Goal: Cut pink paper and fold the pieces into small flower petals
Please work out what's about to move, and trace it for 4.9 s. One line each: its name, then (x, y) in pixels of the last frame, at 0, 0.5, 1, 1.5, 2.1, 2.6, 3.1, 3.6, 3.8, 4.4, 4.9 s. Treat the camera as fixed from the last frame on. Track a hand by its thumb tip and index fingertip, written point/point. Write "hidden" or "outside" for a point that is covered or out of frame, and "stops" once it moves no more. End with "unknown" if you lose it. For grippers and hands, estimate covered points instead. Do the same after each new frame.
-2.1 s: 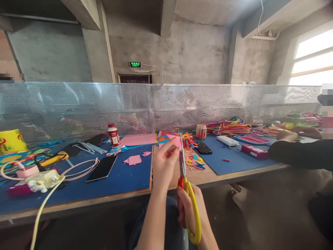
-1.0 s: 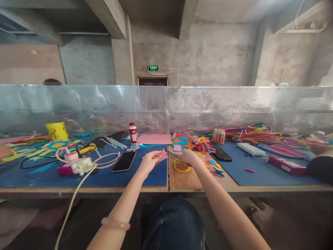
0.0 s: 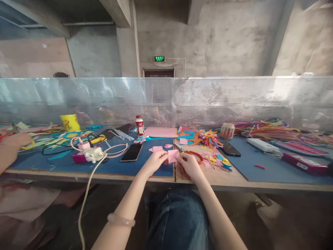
small pink paper square: (173, 156) (172, 157) (171, 159) (174, 164) (174, 162) (175, 161) stops
left hand: (170, 155)/(172, 159) (169, 155)/(172, 156) (171, 154)/(173, 154) (174, 159)/(177, 154) (174, 159)/(176, 155) (174, 164)/(176, 155) (173, 157)/(176, 155) (173, 158)/(176, 155) (174, 159)/(176, 155) (173, 161)/(174, 155) (172, 160)/(173, 153)
right hand: (177, 156)/(178, 163) (176, 158)/(172, 153) (176, 162)/(169, 154) (175, 158)/(173, 161) (176, 157)/(175, 160) (177, 156)/(177, 160) (177, 156)/(177, 160) (177, 157)/(177, 160) (176, 157)/(177, 160) (175, 159)/(176, 161) (175, 161)/(175, 165)

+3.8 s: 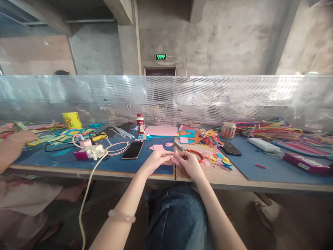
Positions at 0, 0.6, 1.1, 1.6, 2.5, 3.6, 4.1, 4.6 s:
small pink paper square: (175, 159) (175, 158) (174, 157) (173, 156) (177, 163) stops
left hand: (174, 157)/(176, 153) (173, 159)/(174, 153) (172, 158)/(173, 152) (171, 158)/(172, 151) (176, 162)/(173, 149) (176, 165)/(175, 151) (177, 163)/(176, 163) (177, 164)/(176, 163)

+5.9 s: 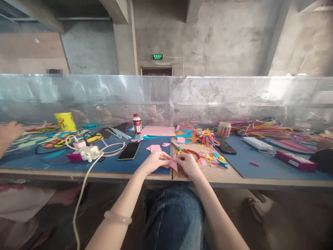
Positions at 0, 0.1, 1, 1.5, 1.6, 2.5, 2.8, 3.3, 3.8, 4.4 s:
small pink paper square: (173, 163) (173, 162) (170, 156) (170, 155) (170, 155) (172, 155) (172, 157) (173, 157) (172, 158) (171, 160)
left hand: (173, 162)/(172, 161) (172, 160)/(171, 160) (169, 156)/(168, 156) (168, 155)/(167, 154) (169, 154)/(169, 154) (169, 155)/(171, 153) (169, 156)/(171, 154) (170, 156)/(171, 155) (167, 157)/(171, 154) (170, 157)/(171, 155)
right hand: (173, 158)/(174, 161) (173, 159)/(172, 160) (173, 159)/(174, 163) (171, 160)/(172, 152) (172, 159)/(171, 154) (178, 154)/(174, 153) (176, 155)/(176, 160) (176, 156)/(177, 161) (179, 156)/(174, 155) (173, 158)/(171, 161)

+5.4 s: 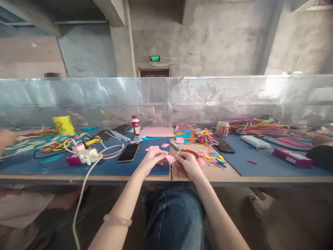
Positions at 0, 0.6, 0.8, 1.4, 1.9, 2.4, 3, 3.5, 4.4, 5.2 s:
left hand: (167, 155)/(169, 153) (170, 159)/(170, 156) (168, 157)/(170, 156) (167, 157)/(170, 156) (166, 156)/(169, 155) (168, 157)/(169, 156) (170, 159)/(170, 156) (169, 161)/(170, 156) stops

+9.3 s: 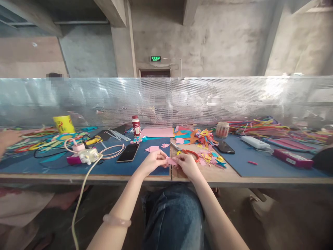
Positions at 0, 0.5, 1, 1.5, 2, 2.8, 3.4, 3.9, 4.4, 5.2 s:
right hand: (173, 157)/(172, 162) (173, 158)/(174, 163) (171, 159)/(173, 164) (171, 160)/(173, 165) (174, 156)/(175, 162) (171, 159)/(171, 156) (175, 159)/(174, 152) (173, 159)/(171, 158) stops

